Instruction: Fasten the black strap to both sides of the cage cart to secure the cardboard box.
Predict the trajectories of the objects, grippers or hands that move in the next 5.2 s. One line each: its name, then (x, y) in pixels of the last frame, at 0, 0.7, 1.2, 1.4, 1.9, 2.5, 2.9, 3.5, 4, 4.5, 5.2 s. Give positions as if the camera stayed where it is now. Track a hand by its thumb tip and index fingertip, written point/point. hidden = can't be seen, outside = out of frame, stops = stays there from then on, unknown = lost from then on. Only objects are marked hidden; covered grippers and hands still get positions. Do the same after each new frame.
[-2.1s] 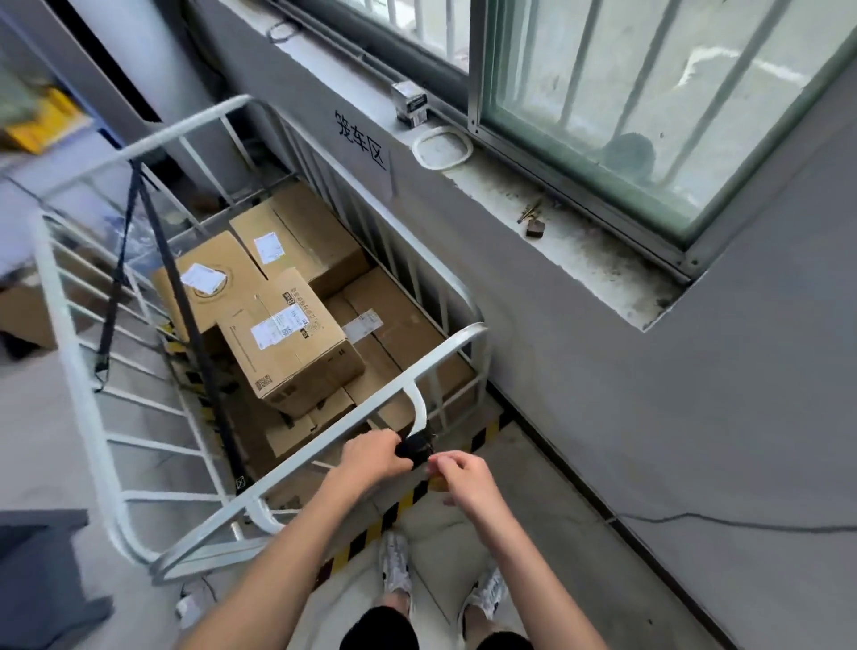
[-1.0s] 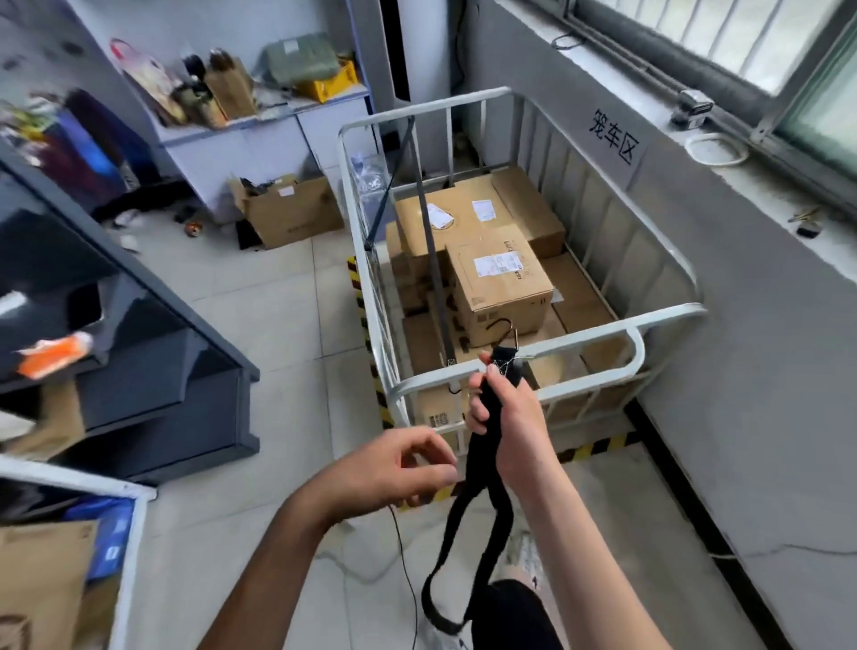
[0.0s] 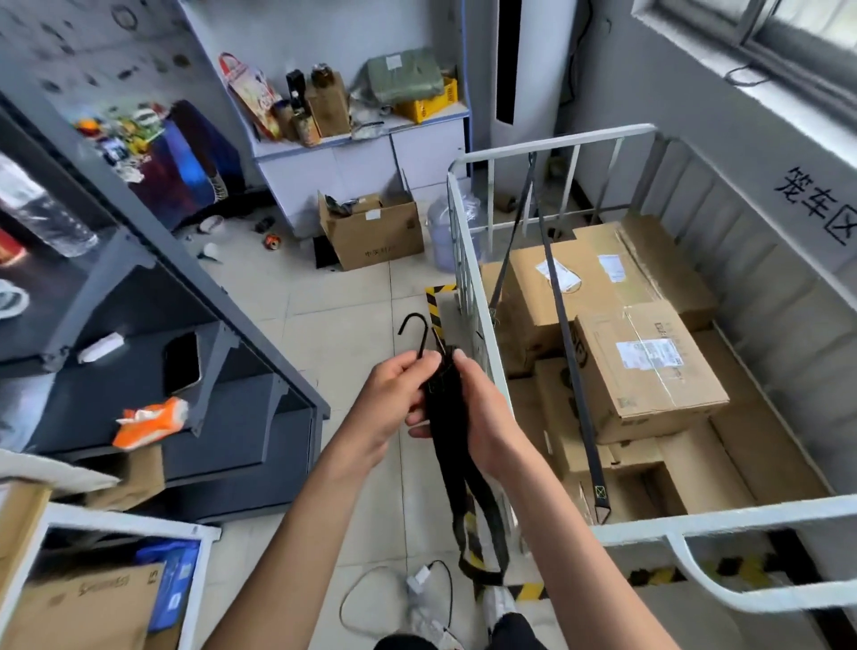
black elastic strap with metal hooks: (451, 442) (432, 230) (477, 170) (484, 156) (517, 144) (548, 178) (543, 180) (529, 168) (505, 157) (518, 221) (553, 294)
left hand: (437, 355)/(444, 377) (434, 191)/(445, 190) (466, 122)/(470, 125) (488, 120)/(495, 117) (520, 116)/(528, 113) (548, 144)/(552, 147) (544, 150)/(547, 152) (545, 140)/(549, 141) (530, 146)/(535, 153) (538, 217)/(540, 225) (613, 275)/(593, 294)
right hand: (449, 352)/(405, 376) (441, 198)/(436, 215) (489, 142)/(484, 131) (514, 114)/(502, 122) (557, 116)/(545, 122) (585, 163)/(577, 167) (573, 158)/(566, 163) (560, 156)/(556, 153) (537, 157)/(536, 152) (544, 222)/(534, 227) (585, 298)/(583, 301)

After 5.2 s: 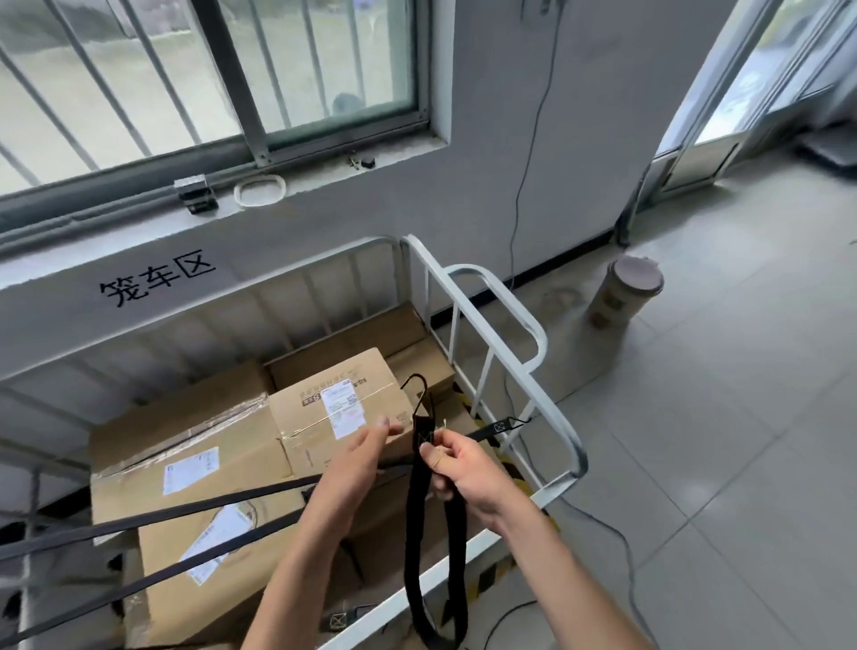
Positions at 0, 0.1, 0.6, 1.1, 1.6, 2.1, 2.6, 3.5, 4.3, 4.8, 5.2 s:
black elastic strap with metal hooks: (416, 489) (414, 470) (356, 436) (377, 400) (425, 375) (421, 324) (425, 325) (399, 329) (378, 337) (395, 320) (402, 316)
left hand: (389, 417)/(411, 437) (372, 411)/(374, 415) (345, 424)/(336, 429) (370, 410)/(369, 424) (420, 367)/(422, 370) (405, 311)/(404, 319) (426, 326)/(423, 329) (402, 298)/(410, 291) (395, 313)/(394, 312) (393, 304)/(394, 306) (396, 303)/(404, 301)
right hand: (417, 447)/(414, 450) (411, 430)/(411, 435) (352, 403)/(346, 406) (420, 338)/(416, 347) (444, 344)/(440, 348) (454, 333)/(447, 332) (450, 339)/(449, 330) (415, 306)/(415, 306) (403, 318)/(404, 299) (473, 249)/(461, 237) (520, 213)/(506, 207)

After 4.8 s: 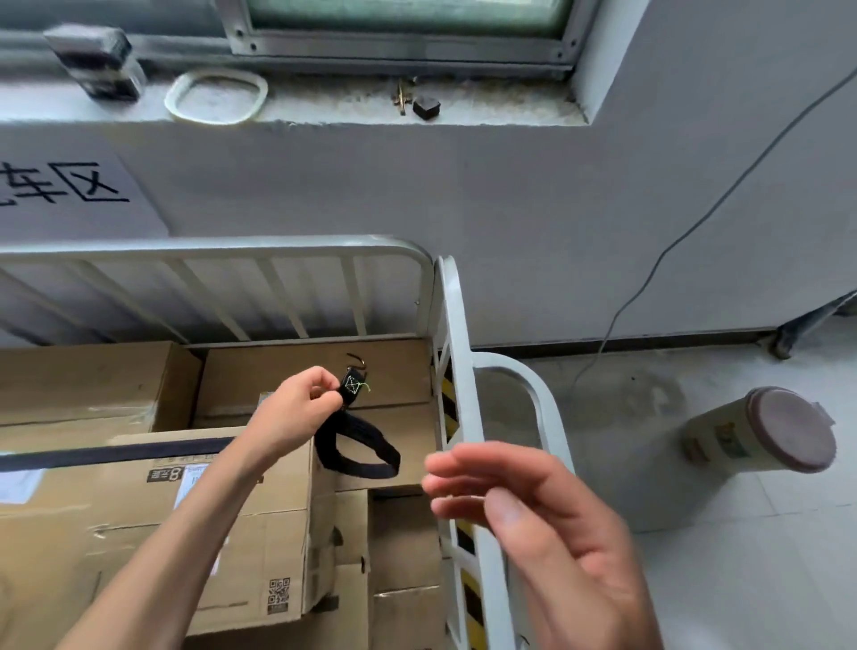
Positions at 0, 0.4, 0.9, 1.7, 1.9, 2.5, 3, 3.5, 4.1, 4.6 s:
black elastic strap with metal hooks: (325, 432) (338, 434) (359, 389) (378, 380) (398, 370) (397, 339) (396, 343) (379, 343) (374, 348) (384, 350)
left hand: (338, 398)/(339, 400) (342, 400)/(359, 402) (370, 367)/(379, 363) (400, 368)/(415, 365) (420, 355)/(431, 357) (401, 315)/(400, 302) (393, 315)/(394, 304) (378, 312)/(390, 301) (372, 315)/(382, 305) (390, 324)/(396, 322)
right hand: (487, 507)/(455, 471) (692, 377)/(659, 345) (555, 335)/(539, 318) (492, 351)/(480, 345) (485, 349)/(474, 347) (512, 300)/(503, 303) (488, 305)/(485, 303) (500, 330)/(489, 315) (491, 314)/(490, 315) (468, 327)/(466, 321)

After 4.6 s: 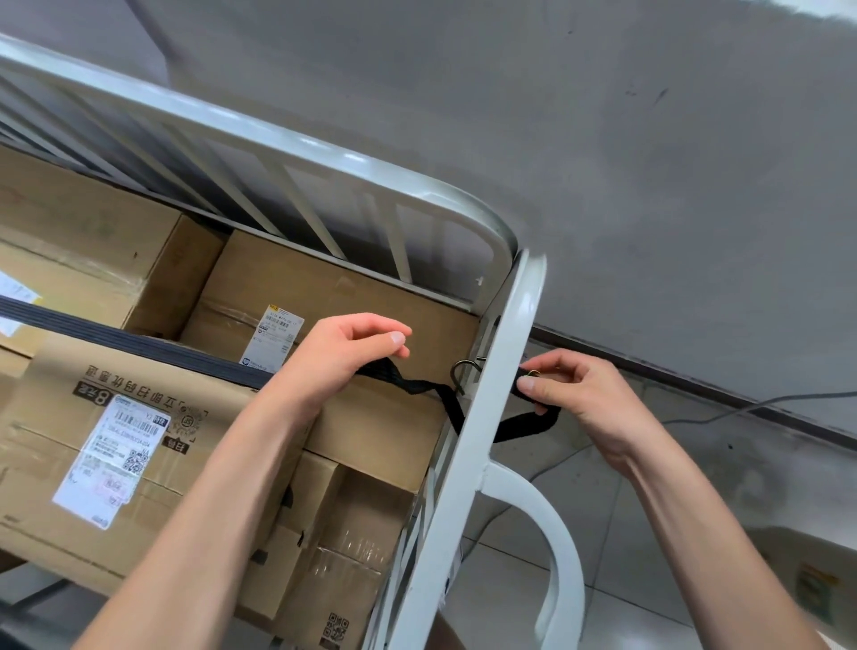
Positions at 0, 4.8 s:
black elastic strap with metal hooks: (375, 369) outside
right hand: (517, 385)/(519, 373) outside

